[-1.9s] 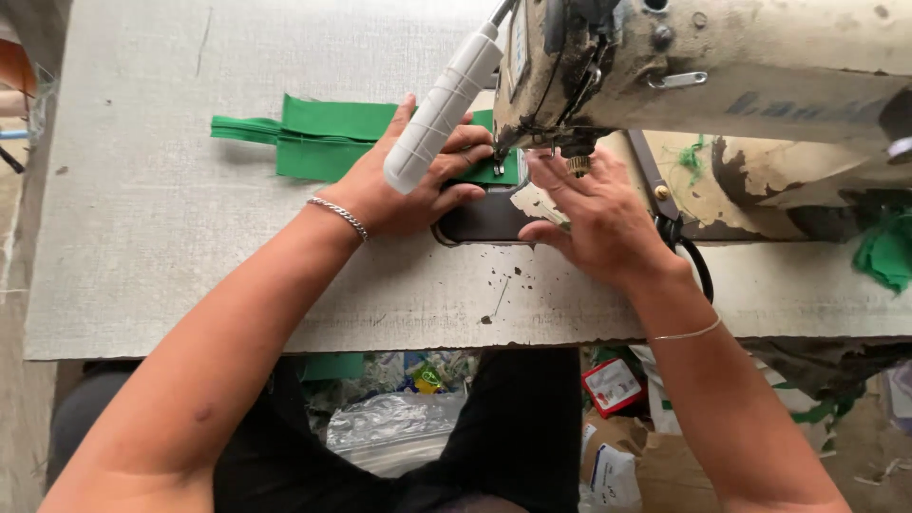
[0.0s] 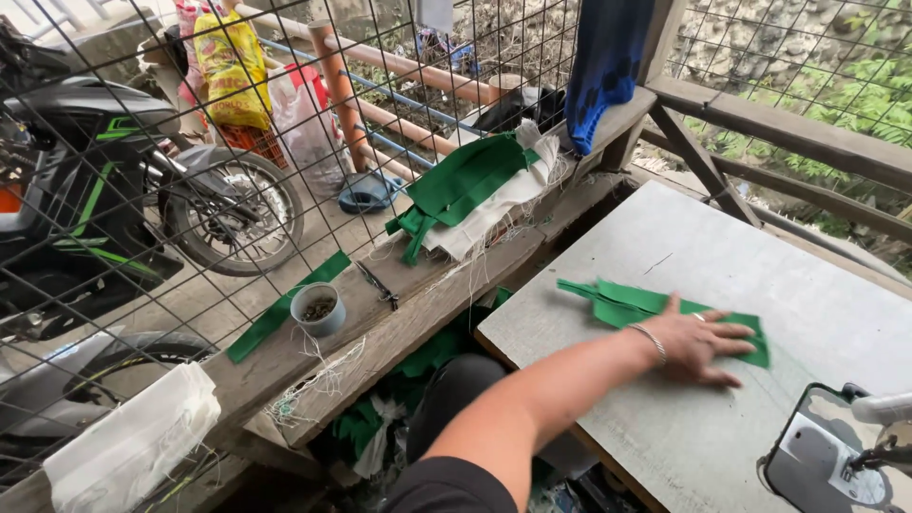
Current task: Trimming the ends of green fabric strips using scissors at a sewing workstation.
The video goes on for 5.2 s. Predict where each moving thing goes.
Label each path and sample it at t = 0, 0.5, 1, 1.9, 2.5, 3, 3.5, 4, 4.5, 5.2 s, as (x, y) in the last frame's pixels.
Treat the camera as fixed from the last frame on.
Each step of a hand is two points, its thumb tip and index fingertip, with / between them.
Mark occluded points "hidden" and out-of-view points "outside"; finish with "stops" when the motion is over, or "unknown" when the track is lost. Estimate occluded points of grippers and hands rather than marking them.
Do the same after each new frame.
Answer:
green fabric strip with zipper: (670, 318) (571, 320) (524, 375) (515, 387) (516, 389) (528, 391) (536, 396) (540, 398) (542, 402) (539, 407)
large black scissors: hidden hidden outside outside outside outside (621, 497) outside outside outside
left hand: (745, 389)/(754, 351) (645, 383)/(648, 343) (603, 438)/(615, 395) (575, 446)/(601, 412) (578, 443)/(594, 419) (574, 382)/(588, 375) (574, 385)/(594, 379) (570, 380)/(588, 376) (570, 382)/(588, 378) (593, 448)/(616, 453)

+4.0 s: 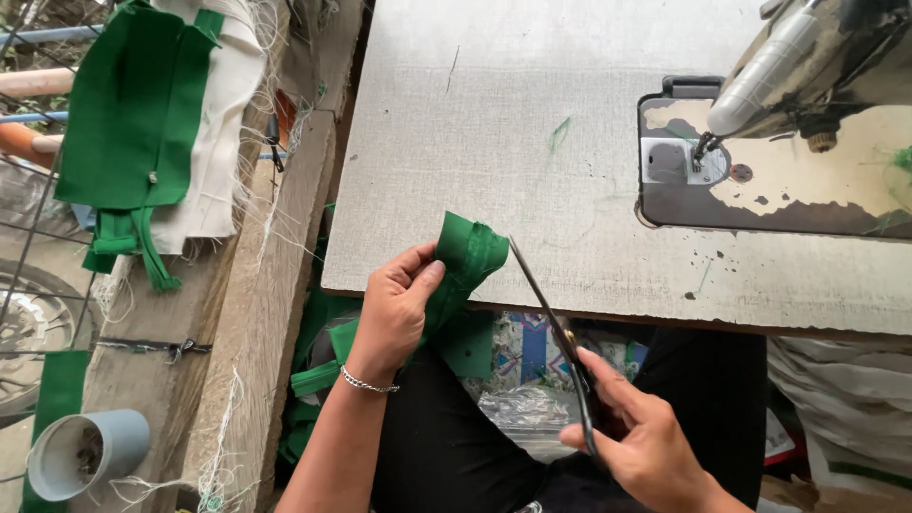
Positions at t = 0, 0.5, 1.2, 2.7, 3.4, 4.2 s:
green fabric strip with zipper: (428, 304) (432, 307) (432, 316) (444, 189) (548, 243) (561, 204)
large black scissors: (567, 342) (559, 354) (656, 348) (878, 169) hidden hidden
left hand: (442, 265)/(456, 244) (443, 268)/(457, 247) (503, 311)/(524, 298) (524, 205)/(501, 156) (538, 178)/(536, 151) (546, 166)/(543, 150)
right hand: (564, 434)/(578, 351) (554, 428)/(562, 348) (679, 448)/(667, 356) (832, 245)/(842, 227) (557, 182)/(547, 175) (566, 168)/(560, 162)

